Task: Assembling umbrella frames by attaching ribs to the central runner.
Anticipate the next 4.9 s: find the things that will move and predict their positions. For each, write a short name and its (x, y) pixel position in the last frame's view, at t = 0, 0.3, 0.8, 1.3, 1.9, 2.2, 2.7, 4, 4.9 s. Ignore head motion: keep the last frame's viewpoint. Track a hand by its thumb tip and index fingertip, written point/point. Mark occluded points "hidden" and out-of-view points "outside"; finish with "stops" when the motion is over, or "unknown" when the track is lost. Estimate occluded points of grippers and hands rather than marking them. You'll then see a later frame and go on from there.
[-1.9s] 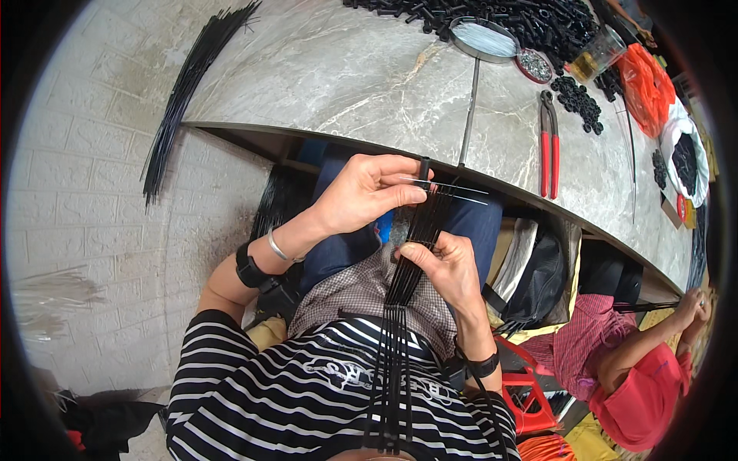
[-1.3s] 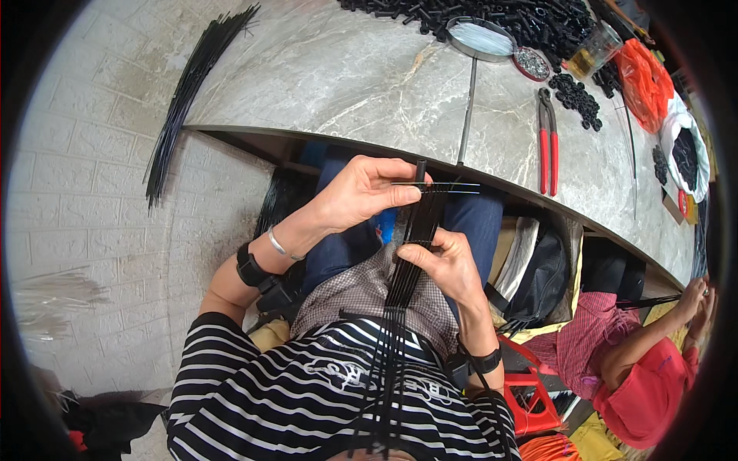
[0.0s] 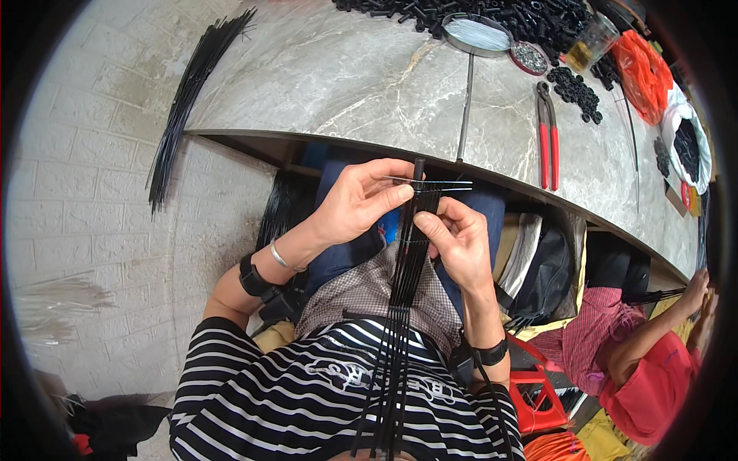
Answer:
black umbrella rib bundle with runner: (404, 282) (404, 286) (404, 284) (423, 286) (490, 218) (480, 216) (432, 246) (435, 247) (443, 250)
left hand: (408, 193)/(421, 173) (404, 198)/(421, 181) (407, 191)/(424, 171) (442, 235)/(462, 217) (519, 195)/(532, 151) (501, 193)/(512, 166) (449, 206)/(468, 199) (453, 248)/(472, 217) (467, 250)/(483, 222)
right hand: (417, 215)/(426, 226) (417, 219)/(417, 222) (417, 218)/(413, 211) (456, 273)/(429, 233) (501, 223)/(500, 209) (490, 219)/(489, 203) (443, 258)/(449, 237) (447, 261)/(452, 248) (458, 252)/(463, 252)

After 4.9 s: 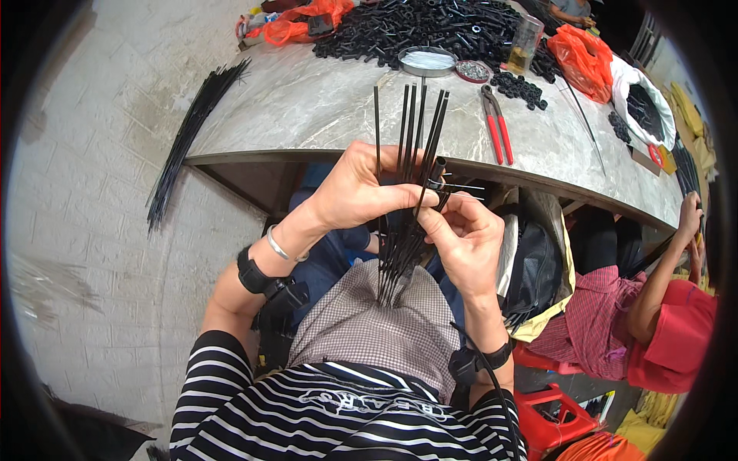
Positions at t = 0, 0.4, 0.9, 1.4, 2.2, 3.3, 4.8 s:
black umbrella rib bundle with runner: (407, 207) (409, 212) (407, 214) (406, 218) (398, 211) (395, 205) (371, 168)
left hand: (427, 198)/(436, 173) (426, 204)/(433, 178) (424, 209)/(435, 181) (427, 210)/(438, 180) (411, 197)/(430, 156) (405, 196)/(427, 169) (368, 105)/(387, 116)
right hand: (422, 208)/(429, 212) (425, 216)/(433, 216) (422, 219)/(428, 212) (424, 222)/(426, 220) (416, 211)/(418, 204) (412, 210)/(424, 199) (441, 232)/(433, 222)

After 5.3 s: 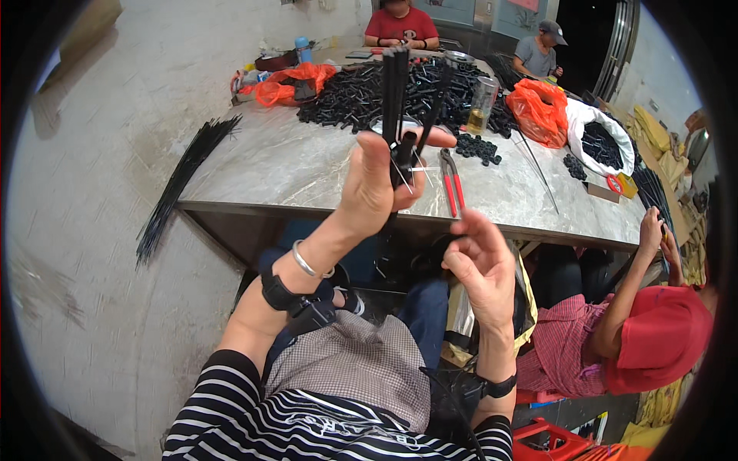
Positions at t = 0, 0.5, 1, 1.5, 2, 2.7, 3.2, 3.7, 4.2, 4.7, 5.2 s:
black umbrella rib bundle with runner: (399, 156) (372, 205) (360, 213) (361, 213) (353, 208) (349, 209) (346, 212) (357, 220) (359, 219) stops
red-handled pliers: (451, 181) (451, 181) (451, 181) (451, 181) (451, 181) (393, 271) (392, 272) (399, 284) (400, 281) (408, 284) (415, 285)
left hand: (363, 134)/(442, 144) (336, 191)/(396, 168) (326, 199)/(382, 175) (329, 203)/(381, 181) (331, 195)/(378, 195) (324, 192)/(375, 205) (322, 196)/(376, 206) (334, 203)/(389, 217) (334, 199)/(387, 215) (342, 204)/(388, 218) (346, 203)/(389, 226)
right hand: (447, 256)/(462, 212) (374, 238)/(397, 198) (361, 236)/(374, 210) (367, 229)/(372, 216) (435, 202)/(456, 173) (401, 281)/(389, 280) (406, 279)/(386, 289) (402, 311)/(399, 313) (406, 293)/(401, 303) (408, 309)/(409, 292) (416, 299)/(414, 273)

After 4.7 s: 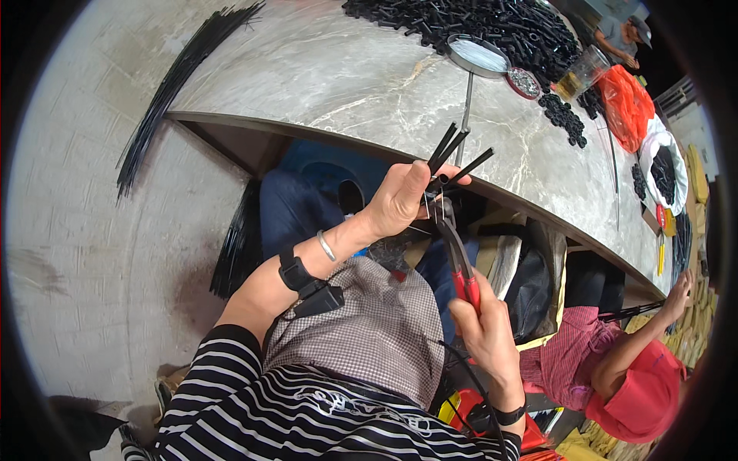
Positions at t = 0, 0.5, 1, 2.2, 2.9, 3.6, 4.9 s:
black umbrella rib bundle with runner: (434, 187) (440, 190) (437, 193) (434, 187) (438, 186) (432, 173) (453, 245)
red-handled pliers: (461, 267) (470, 273) (469, 275) (454, 279) (469, 277) (450, 257) (519, 171)
left hand: (421, 163)/(464, 183) (429, 164)/(466, 197) (425, 169)/(451, 209) (417, 157)/(456, 199) (423, 157)/(454, 211) (418, 133)/(456, 189) (461, 287)/(482, 172)
right hand: (457, 302)/(460, 278) (468, 291)/(476, 262) (461, 290)/(470, 252) (455, 303)/(447, 298) (474, 301)/(459, 301) (449, 285)/(451, 294) (407, 274)/(399, 279)

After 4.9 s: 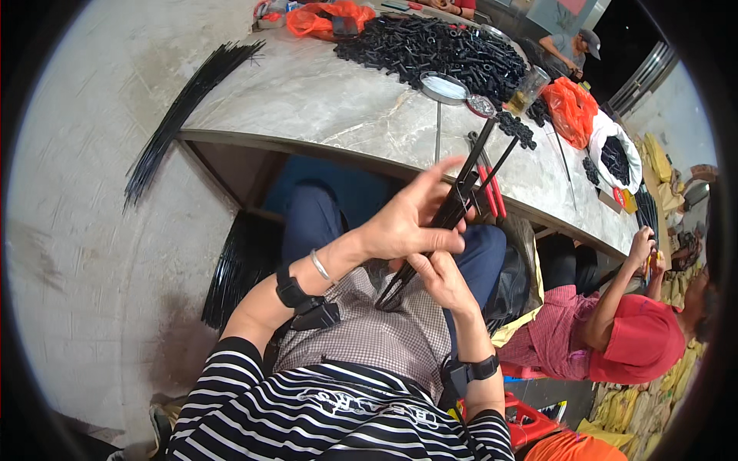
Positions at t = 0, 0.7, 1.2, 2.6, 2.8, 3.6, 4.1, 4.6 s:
black umbrella rib bundle with runner: (444, 219) (448, 182) (438, 174) (427, 183) (428, 193) (435, 197) stops
black plastic umbrella top cap: hidden hidden hidden (524, 96) (532, 122) (468, 150) (456, 149) (454, 150)
left hand: (458, 239)/(459, 158) (452, 195)/(455, 172) (439, 190)/(441, 172) (430, 186)/(432, 176) (435, 190)/(437, 180) (453, 187)/(458, 131) (443, 186)/(437, 161) (439, 183)/(438, 156)
right hand: (409, 255)/(401, 265) (470, 175)/(463, 151) (454, 167)/(435, 147) (535, 79)/(531, 93) (545, 100)/(539, 114) (470, 135)/(481, 134) (453, 141)/(460, 136) (516, 183)/(552, 149)

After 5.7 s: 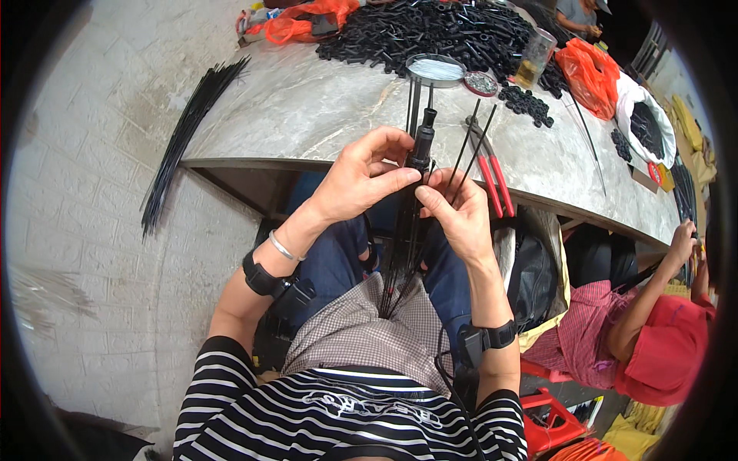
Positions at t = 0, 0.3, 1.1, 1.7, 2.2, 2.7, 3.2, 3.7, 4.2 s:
black umbrella rib bundle with runner: (409, 219) (397, 215) (393, 214) (402, 214) (397, 212) stops
black plastic umbrella top cap: (423, 142) (408, 139) (400, 138) (403, 142) (394, 141) (391, 143) (391, 143) (396, 137) (391, 135)
left hand: (413, 173)/(411, 144) (397, 175)/(400, 141) (390, 167)/(392, 145) (395, 168)/(409, 152) (390, 169)/(403, 153) (390, 175)/(400, 157) (384, 170)/(397, 154) (383, 168)/(398, 150) (385, 166)/(395, 140)
right hand: (422, 189)/(428, 183) (407, 189)/(416, 182) (402, 186)/(410, 180) (412, 183)/(416, 173) (408, 185)/(409, 178) (400, 191)/(404, 183) (395, 183)/(406, 174) (397, 176)/(409, 170) (394, 173)/(405, 170)

